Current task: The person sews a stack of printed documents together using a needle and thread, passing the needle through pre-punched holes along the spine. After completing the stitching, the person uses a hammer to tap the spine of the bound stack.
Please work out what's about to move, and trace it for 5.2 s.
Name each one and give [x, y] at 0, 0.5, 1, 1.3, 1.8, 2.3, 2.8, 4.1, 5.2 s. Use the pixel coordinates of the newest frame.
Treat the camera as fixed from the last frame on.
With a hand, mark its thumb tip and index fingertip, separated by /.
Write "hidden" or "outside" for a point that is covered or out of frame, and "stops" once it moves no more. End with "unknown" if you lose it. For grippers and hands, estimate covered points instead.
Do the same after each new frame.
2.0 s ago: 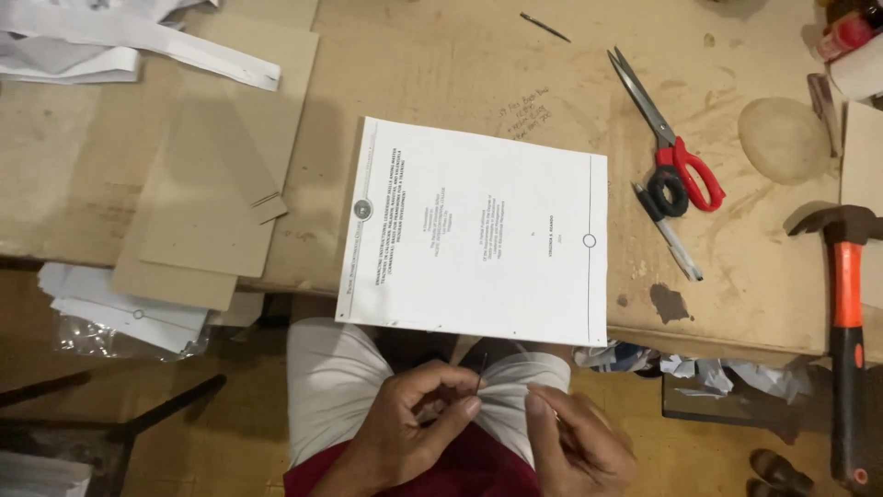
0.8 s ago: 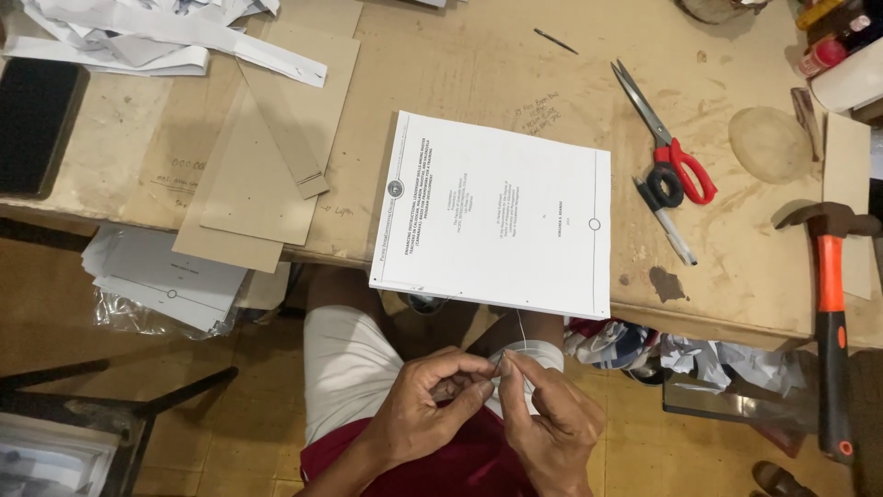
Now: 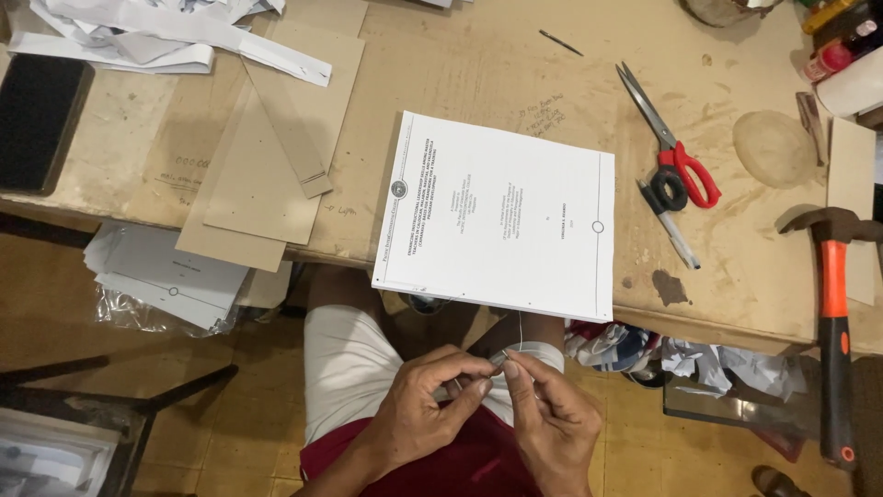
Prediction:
stack of printed documents with punched spine: [499, 218] [499, 218] [499, 218] [499, 218] [499, 218] [499, 218] [512, 206] [511, 192] [508, 213]
sewing needle: [494, 369] [497, 367] [502, 379] [539, 378] [592, 354] [606, 331] [551, 317] [488, 285] [489, 310]
white thread: [520, 334] [519, 335] [539, 338] [530, 333] [557, 337] [559, 325] [552, 322] [526, 300] [524, 310]
left hand: [487, 385]/[499, 372] [459, 373]/[487, 368] [462, 370]/[489, 376] [483, 352]/[474, 334] [433, 367]/[424, 399] [469, 319]/[474, 277] [466, 291]/[462, 274] [468, 275]/[463, 258] [471, 295]/[463, 289]
right hand: [508, 372]/[513, 353] [512, 371]/[501, 368] [513, 390]/[509, 379] [547, 386]/[533, 376] [609, 366]/[598, 354] [615, 344]/[606, 328] [576, 351]/[564, 341] [495, 318]/[493, 301] [485, 325]/[470, 331]

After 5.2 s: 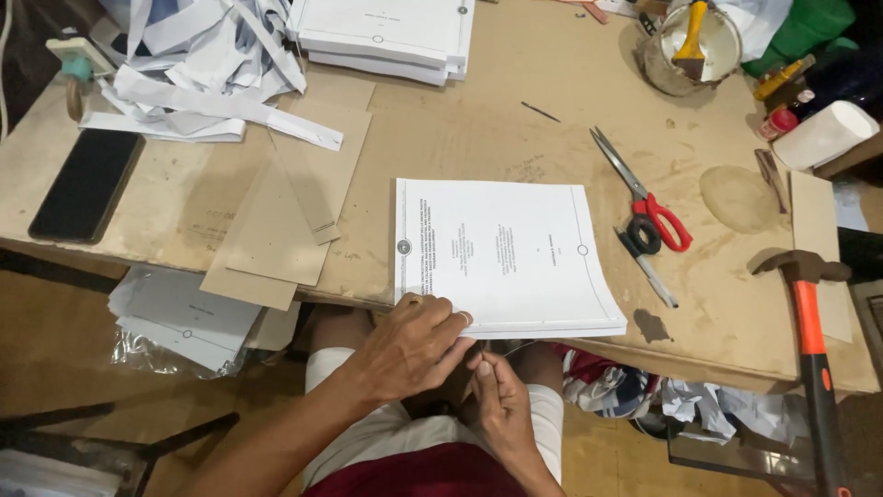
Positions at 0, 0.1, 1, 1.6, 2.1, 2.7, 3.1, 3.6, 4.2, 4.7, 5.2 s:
sewing needle: [484, 349] [483, 348] [482, 339] [483, 336] [482, 337] [486, 335] [492, 336] [491, 334] [494, 331] [484, 336] [488, 336]
white thread: [517, 349] [517, 348] [517, 343] [516, 339] [516, 339] [517, 336] [521, 335] [521, 332] [519, 330] [522, 340] [528, 333]
left hand: [465, 333]/[458, 328] [465, 332]/[458, 327] [467, 321]/[445, 329] [456, 321]/[430, 333] [462, 326]/[442, 331] [459, 324]/[449, 318] [463, 321]/[450, 330] [464, 318]/[451, 329] [459, 318]/[457, 322] [466, 324]/[455, 320] [471, 327]/[449, 326]
right hand: [481, 364]/[467, 370] [482, 365]/[468, 372] [485, 354]/[470, 359] [487, 354]/[474, 353] [488, 354]/[473, 351] [494, 358]/[479, 352] [501, 352]/[487, 356] [501, 353]/[484, 347] [498, 348]/[482, 345] [489, 351]/[474, 357] [489, 352]/[472, 357]

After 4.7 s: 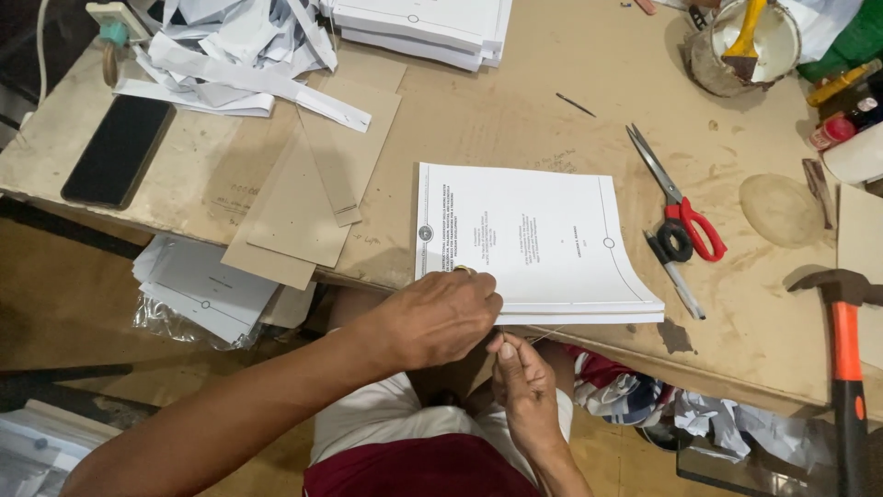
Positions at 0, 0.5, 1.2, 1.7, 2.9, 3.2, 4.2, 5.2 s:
left hand: [483, 317]/[472, 313] [488, 321]/[466, 318] [489, 321]/[476, 305] [481, 313]/[470, 309] [474, 306]/[472, 309] [474, 306]/[471, 312] [489, 327]/[465, 335] [486, 322]/[471, 315]

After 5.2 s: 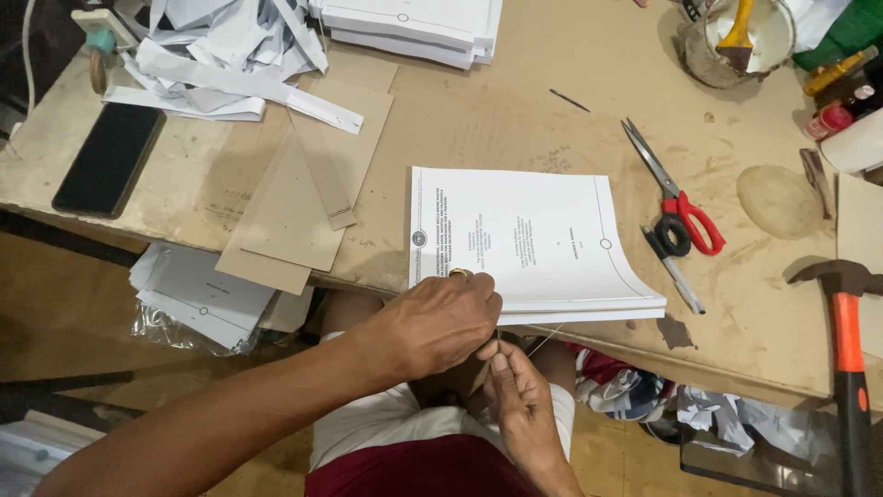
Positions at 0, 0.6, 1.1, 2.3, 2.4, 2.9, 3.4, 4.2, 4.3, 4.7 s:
left hand: [483, 322]/[467, 316] [486, 328]/[467, 329] [477, 335]/[473, 319] [488, 311]/[463, 325] [489, 310]/[458, 325] [485, 314]/[450, 320] [485, 326]/[453, 334] [499, 323]/[476, 336] [518, 335]/[483, 347] [488, 339]/[468, 336]

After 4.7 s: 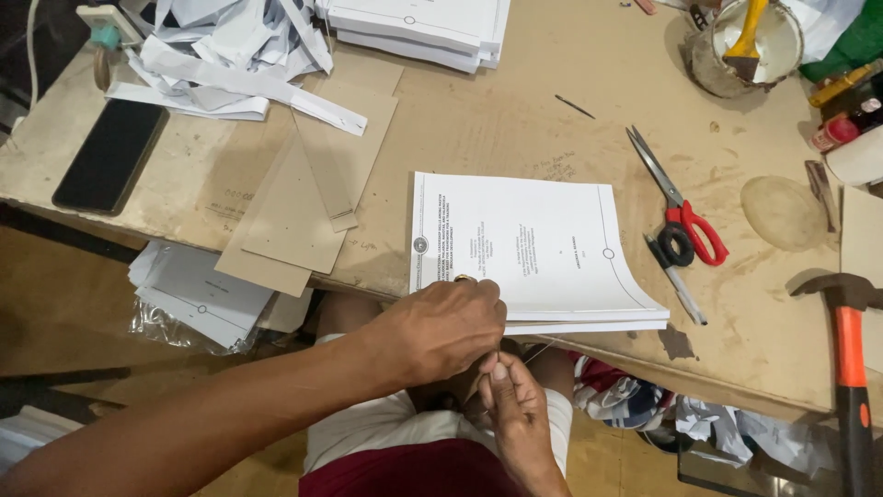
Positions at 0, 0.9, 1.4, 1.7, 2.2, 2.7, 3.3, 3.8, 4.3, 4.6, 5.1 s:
left hand: [489, 345]/[468, 342] [487, 325]/[464, 333] [489, 324]/[466, 326] [482, 337]/[470, 334] [493, 326]/[464, 335] [488, 327]/[466, 322] [485, 329]/[470, 317] [486, 324]/[474, 322] [488, 317]/[481, 314] [489, 325]/[490, 322] [494, 330]/[474, 339]
right hand: [496, 366]/[480, 374] [492, 368]/[482, 375] [498, 371]/[481, 374] [505, 376]/[485, 376] [506, 371]/[487, 373] [501, 361]/[483, 363] [508, 366]/[491, 367] [516, 366]/[497, 366] [505, 357]/[489, 362] stops

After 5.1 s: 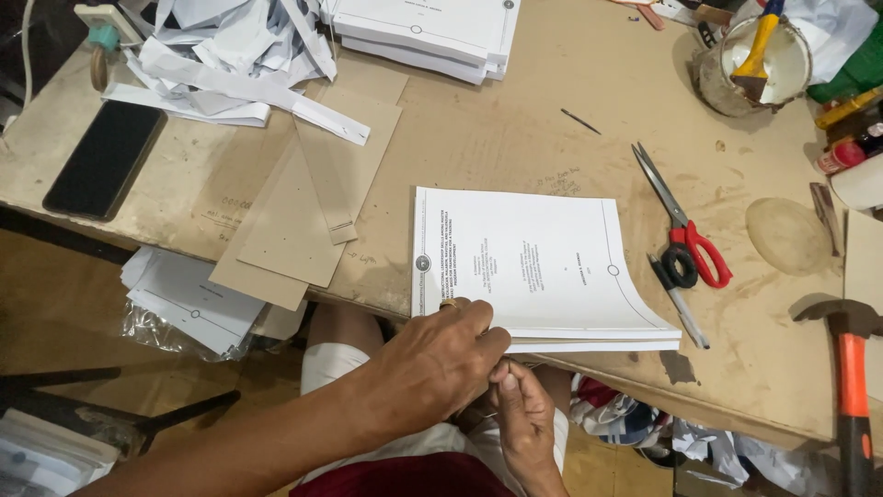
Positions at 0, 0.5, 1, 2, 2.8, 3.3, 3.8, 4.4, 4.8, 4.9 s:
white thread: [539, 365] [542, 366] [549, 363] [550, 364] [564, 363] [563, 368] [552, 372] [543, 373] stops
left hand: [495, 354]/[474, 363] [499, 345]/[481, 358] [496, 333]/[488, 343] [499, 347]/[470, 368] [496, 344]/[473, 353] [501, 358]/[494, 375] [503, 368]/[474, 369] [491, 364]/[456, 370] [488, 367]/[456, 354] [485, 365]/[457, 349]
right hand: [508, 379]/[491, 381] [512, 381]/[494, 378] [514, 378]/[496, 375] [519, 377]/[497, 375] [530, 383]/[511, 374] [528, 386]/[506, 383] [512, 385]/[493, 385] stops

